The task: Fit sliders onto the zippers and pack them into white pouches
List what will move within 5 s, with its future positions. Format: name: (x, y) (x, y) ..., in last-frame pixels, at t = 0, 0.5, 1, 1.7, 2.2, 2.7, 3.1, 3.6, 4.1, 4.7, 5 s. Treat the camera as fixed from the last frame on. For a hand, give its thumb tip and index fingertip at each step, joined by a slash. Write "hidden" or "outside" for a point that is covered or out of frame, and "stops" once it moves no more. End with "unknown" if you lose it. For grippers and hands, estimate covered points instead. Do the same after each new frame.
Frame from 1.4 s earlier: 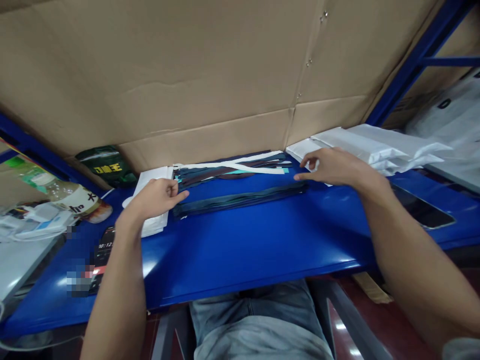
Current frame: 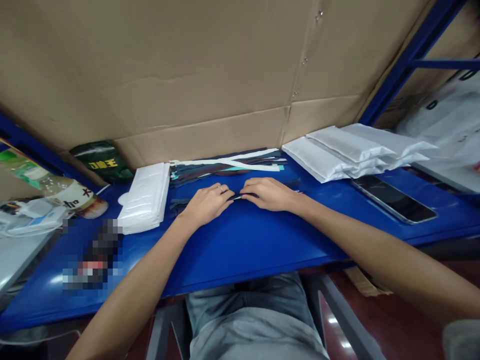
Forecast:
bundle of dark and white zippers: (237, 197) (237, 197) (239, 205) (235, 190) (242, 176) (250, 180) (235, 180) (237, 182) (235, 182) (250, 197) (253, 200)
white pouch: (145, 193) (145, 193) (145, 193) (145, 193) (145, 193) (145, 193) (145, 193) (145, 193) (159, 189) (202, 181) (206, 191)
left hand: (232, 201)/(233, 195) (233, 199)/(233, 194) (237, 200)/(228, 211) (227, 187)/(227, 200) (227, 128)/(239, 156) (233, 139)/(240, 153) (220, 155)/(225, 163) (132, 219)/(138, 208) (162, 207)/(164, 203) (221, 195)/(223, 196) (229, 217)/(227, 176)
right hand: (244, 197)/(240, 198) (244, 199)/(240, 199) (242, 205)/(251, 209) (244, 201)/(245, 202) (244, 184)/(246, 197) (249, 171)/(246, 188) (239, 191)/(246, 197) (241, 195)/(248, 199) (243, 197)/(248, 200) (258, 205)/(268, 208) (264, 208)/(278, 208)

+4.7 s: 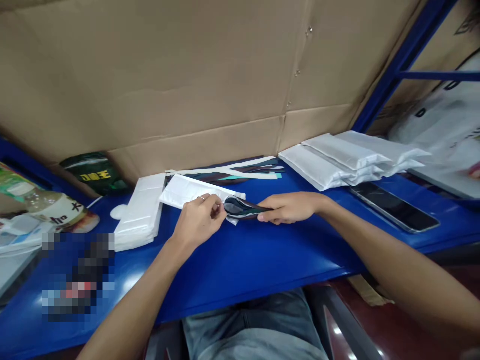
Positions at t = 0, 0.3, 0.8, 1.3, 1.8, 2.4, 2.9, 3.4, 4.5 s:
white pouch: (199, 194) (203, 204) (206, 214) (207, 221) stops
left hand: (219, 208)/(221, 209) (228, 231)/(225, 188) (239, 227)/(233, 207) (243, 220)/(235, 210) (242, 224)/(233, 205) (237, 227)/(220, 208) (238, 226)/(224, 213) (242, 227)/(230, 211) (245, 229)/(230, 196)
right hand: (258, 219)/(269, 220) (264, 221)/(279, 219) (264, 223)/(278, 221) (270, 231)/(265, 218) (258, 209)/(259, 202) (261, 213)/(256, 204) (244, 221)/(240, 217) (249, 217)/(246, 222) (243, 211)/(237, 213)

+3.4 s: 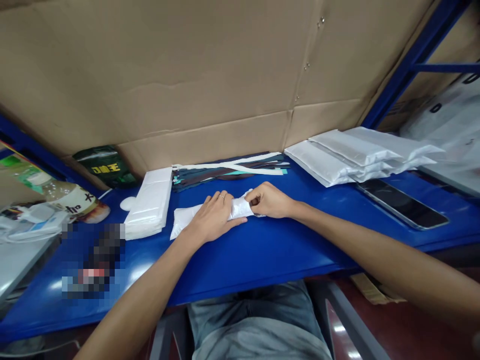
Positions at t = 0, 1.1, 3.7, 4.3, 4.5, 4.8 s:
white pouch: (213, 215) (213, 214) (324, 154) stops
left hand: (247, 219)/(234, 205) (249, 222)/(235, 189) (191, 188)/(186, 180) (189, 186)/(190, 184) (189, 183)/(190, 182) (227, 195)/(221, 196)
right hand: (253, 210)/(251, 215) (248, 204)/(242, 206) unknown

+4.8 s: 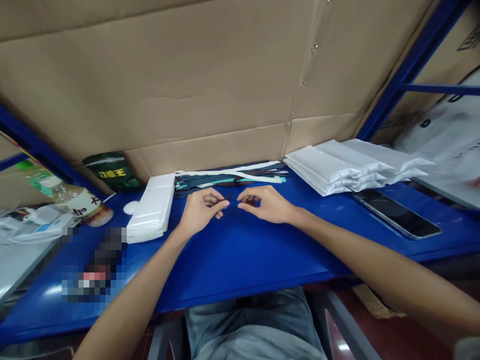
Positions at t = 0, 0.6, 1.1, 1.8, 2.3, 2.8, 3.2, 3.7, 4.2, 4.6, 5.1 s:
brown zipper: (223, 187) (239, 188) (226, 188) (227, 197) (219, 196) (243, 193) (248, 198) (244, 208) (248, 204) stops
left hand: (229, 201)/(222, 202) (238, 205)/(237, 203) (202, 189)/(204, 188) (209, 193)/(206, 191) (236, 208)/(234, 209) (185, 204)/(180, 206) (187, 191)/(188, 188) (191, 191)/(192, 187) (228, 199)/(223, 201) (241, 206)/(240, 204) (241, 208)/(241, 202)
right hand: (240, 206)/(239, 204) (240, 207)/(241, 209) (256, 189)/(257, 192) (258, 192)/(256, 196) (244, 206)/(241, 205) (303, 181)/(303, 176) (253, 204)/(245, 196) (242, 220)/(234, 214) (240, 212)/(237, 205) (240, 209)/(241, 211) (245, 206)/(245, 209)

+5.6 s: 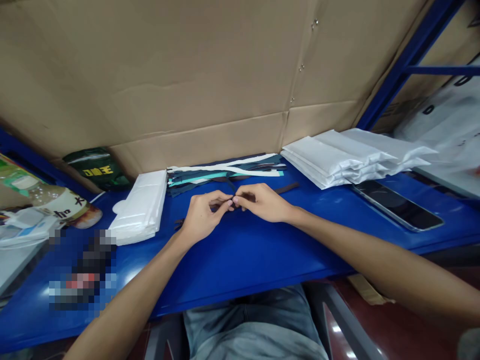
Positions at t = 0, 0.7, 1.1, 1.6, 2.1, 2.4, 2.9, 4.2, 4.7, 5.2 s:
dark teal zipper: (231, 188) (229, 190) (229, 190) (231, 189) (230, 191) (230, 187) (210, 174) (235, 186) (237, 205) (229, 207)
left hand: (234, 202)/(234, 202) (235, 205)/(234, 203) (236, 207)/(235, 204) (238, 207)/(235, 204) (235, 206)/(235, 210) (215, 191)/(214, 192) (151, 181)/(148, 172) (170, 195)/(165, 200) (180, 224)/(168, 231) (185, 224)/(182, 223)
right hand: (235, 201)/(236, 206) (237, 205)/(238, 208) (239, 203)/(237, 204) (236, 205)/(237, 202) (238, 203)/(238, 208) (251, 186)/(251, 189) (277, 169)/(276, 171) unknown

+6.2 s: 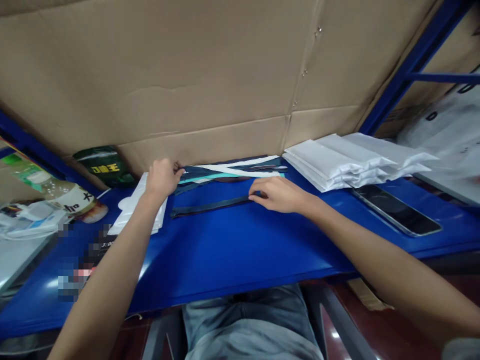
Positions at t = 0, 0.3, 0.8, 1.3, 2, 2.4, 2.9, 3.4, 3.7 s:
dark teal zipper: (217, 171) (225, 185) (228, 184) (212, 175) (217, 193) (231, 192) (235, 201) stops
left hand: (185, 172)/(185, 170) (225, 195)/(229, 194) (227, 197)/(233, 197) (159, 176)/(155, 169) (232, 204)/(229, 211) (200, 199)/(196, 207) (177, 213)/(167, 220) unknown
right hand: (253, 198)/(252, 199) (236, 204)/(235, 202) (242, 197)/(244, 201) (273, 176)/(274, 180) (240, 204)/(240, 203) (268, 191)/(264, 189) (301, 187)/(297, 182) (267, 190)/(261, 186) (258, 200)/(254, 200)

